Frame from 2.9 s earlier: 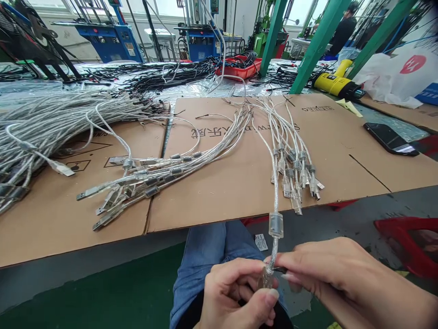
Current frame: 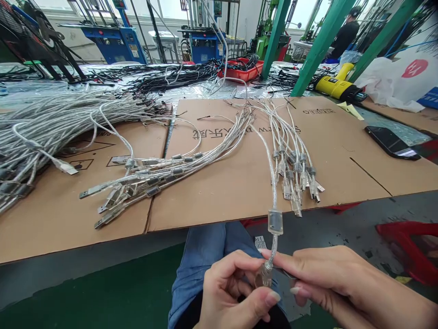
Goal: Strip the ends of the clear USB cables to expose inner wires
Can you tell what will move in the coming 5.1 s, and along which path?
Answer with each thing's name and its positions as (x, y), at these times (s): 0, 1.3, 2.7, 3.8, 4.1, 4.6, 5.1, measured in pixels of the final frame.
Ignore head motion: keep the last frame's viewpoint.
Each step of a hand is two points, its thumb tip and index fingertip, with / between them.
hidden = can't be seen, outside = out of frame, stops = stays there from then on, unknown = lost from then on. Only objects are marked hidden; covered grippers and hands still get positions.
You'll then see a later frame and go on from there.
small dark metal blade: (287, 273) (290, 280) (287, 282) (286, 278) (287, 280) (289, 282) (291, 285)
left hand: (269, 297)/(264, 272) (263, 294)/(274, 277) (273, 303)/(273, 273) (256, 288)/(271, 274) (264, 290)/(284, 292) (258, 283)/(287, 319) (263, 286)/outside
right hand: (290, 289)/(267, 291) (289, 288)/(270, 300) (287, 285)/(268, 303) (285, 282)/(271, 304) (284, 284)/(268, 298) (285, 288)/(273, 311) (286, 290)/(274, 313)

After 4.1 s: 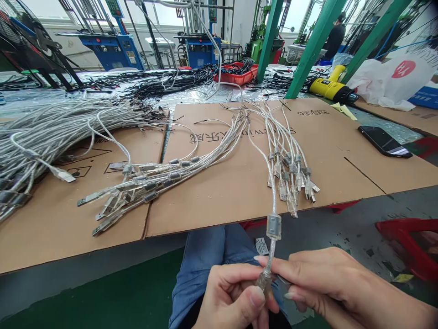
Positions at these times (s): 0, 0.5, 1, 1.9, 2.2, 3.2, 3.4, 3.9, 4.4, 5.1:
clear USB cable with ferrite bead: (274, 227) (275, 227) (277, 228) (277, 229) (276, 230) (270, 229) (260, 224) (267, 228) (270, 229) (264, 226)
small dark metal blade: (283, 281) (284, 283) (286, 286) (288, 287) (286, 288) (287, 284) (289, 272) (280, 275) (280, 276) (310, 286)
left hand: (260, 292)/(279, 294) (254, 285)/(283, 320) (258, 287)/outside (252, 285)/outside (257, 288)/outside (252, 287)/outside (257, 297)/(272, 282) (267, 305)/(266, 285) (267, 305)/(268, 286) (266, 311)/(264, 284)
right hand: (279, 285)/(265, 300) (280, 289)/(269, 313) (282, 291)/(270, 314) (281, 293)/(265, 317) (286, 293)/(267, 314) (294, 286)/(269, 319) (295, 276)/(267, 277) (293, 274)/(284, 304) (297, 273)/(287, 307) (276, 279)/(274, 283)

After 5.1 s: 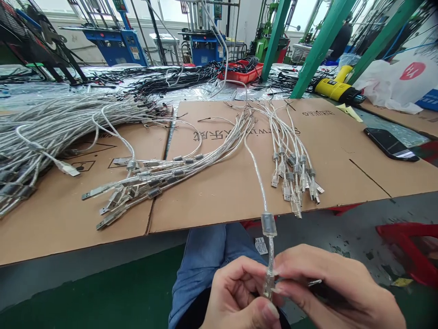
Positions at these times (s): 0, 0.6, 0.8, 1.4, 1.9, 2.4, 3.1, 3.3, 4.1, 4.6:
clear USB cable with ferrite bead: (268, 225) (273, 224) (273, 222) (280, 225) (281, 226) (279, 226) (280, 229) (282, 229) (279, 223) (275, 223)
small dark metal blade: (316, 286) (304, 246) (284, 263) (286, 271) (294, 274) (292, 282) (292, 282) (294, 279) (328, 277) (327, 275)
left hand: (270, 311)/(269, 283) (263, 286)/(282, 275) (268, 288)/(292, 295) (279, 293)/(291, 282) (272, 291)/(287, 286) (266, 281)/(294, 309) (273, 282)/(284, 326) (274, 286)/(291, 312) (284, 297)/(284, 272) (287, 289)/(284, 271)
right hand: (280, 279)/(279, 282) (295, 258)/(277, 253) (295, 270)/(267, 265) (295, 278)/(282, 291) (300, 279)/(267, 270) (287, 281)/(275, 310) (277, 285)/(263, 268) (282, 281)/(271, 265) (282, 265)/(290, 277) (281, 263)/(287, 273)

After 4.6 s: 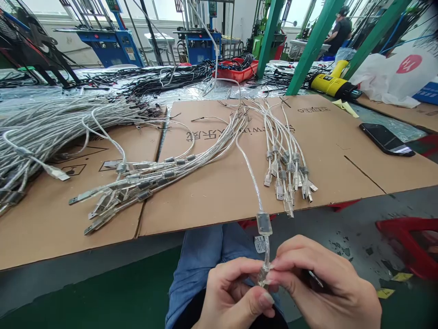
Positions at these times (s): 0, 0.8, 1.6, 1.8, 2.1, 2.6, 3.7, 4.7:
small dark metal blade: (313, 278) (274, 262) (273, 263) (274, 265) (277, 269) (307, 270) (274, 264) (272, 263)
left hand: (273, 293)/(272, 273) (257, 278)/(278, 275) (258, 280)/(279, 276) (259, 280)/(279, 276) (265, 280)/(287, 300) (263, 279)/(289, 289) (267, 287)/(278, 283) (268, 281)/(262, 268)
right hand: (270, 265)/(273, 276) (281, 263)/(267, 275) (282, 267)/(267, 274) (290, 268)/(271, 277) (285, 269)/(278, 296) (275, 268)/(272, 273) (300, 267)/(269, 267) (297, 271)/(260, 257)

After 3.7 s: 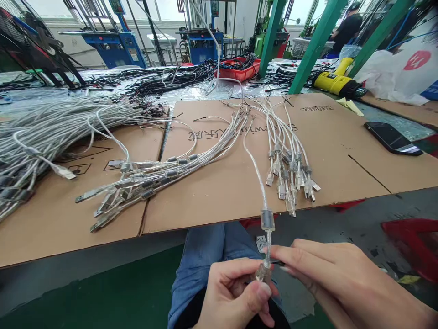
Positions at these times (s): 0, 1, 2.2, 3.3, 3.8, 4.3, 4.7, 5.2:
clear USB cable with ferrite bead: (268, 220) (266, 221) (261, 222) (264, 216) (264, 218) (271, 221) (276, 227) (273, 222)
small dark metal blade: (276, 262) (274, 262) (300, 281) (301, 267) (292, 254) (276, 262) (279, 269) (280, 264)
left hand: (269, 286)/(280, 281) (270, 279)/(264, 267) (278, 297)/(254, 272) (267, 287)/(272, 259) (261, 283)/(275, 264) (262, 287)/(268, 262) (266, 287)/(270, 266) (263, 281)/(275, 266)
right hand: (302, 266)/(271, 265) (300, 270)/(262, 256) (274, 270)/(266, 270) (268, 263)/(269, 263) (290, 258)/(267, 242) (290, 258)/(267, 267) (292, 271)/(271, 283) (294, 272)/(262, 270)

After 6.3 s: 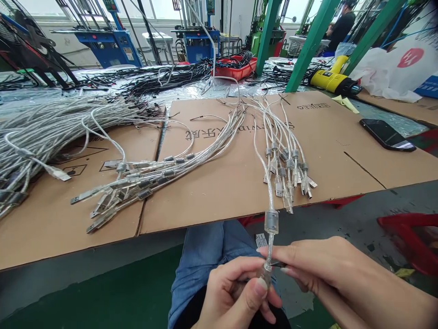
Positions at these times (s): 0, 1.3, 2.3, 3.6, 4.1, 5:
clear USB cable with ferrite bead: (272, 222) (265, 217) (261, 218) (257, 217) (261, 217) (261, 216)
small dark metal blade: (279, 265) (306, 264) (294, 230) (271, 262) (269, 261) (269, 258)
left hand: (265, 282)/(276, 268) (257, 273)/(284, 292) (251, 280)/(275, 265) (252, 278)/(282, 290) (258, 284)/(264, 258) (261, 287)/(258, 259)
right hand: (294, 269)/(274, 291) (269, 261)/(274, 276) (288, 223)/(271, 226) (282, 263)/(258, 262) (258, 264)/(244, 254) (286, 262)/(259, 265)

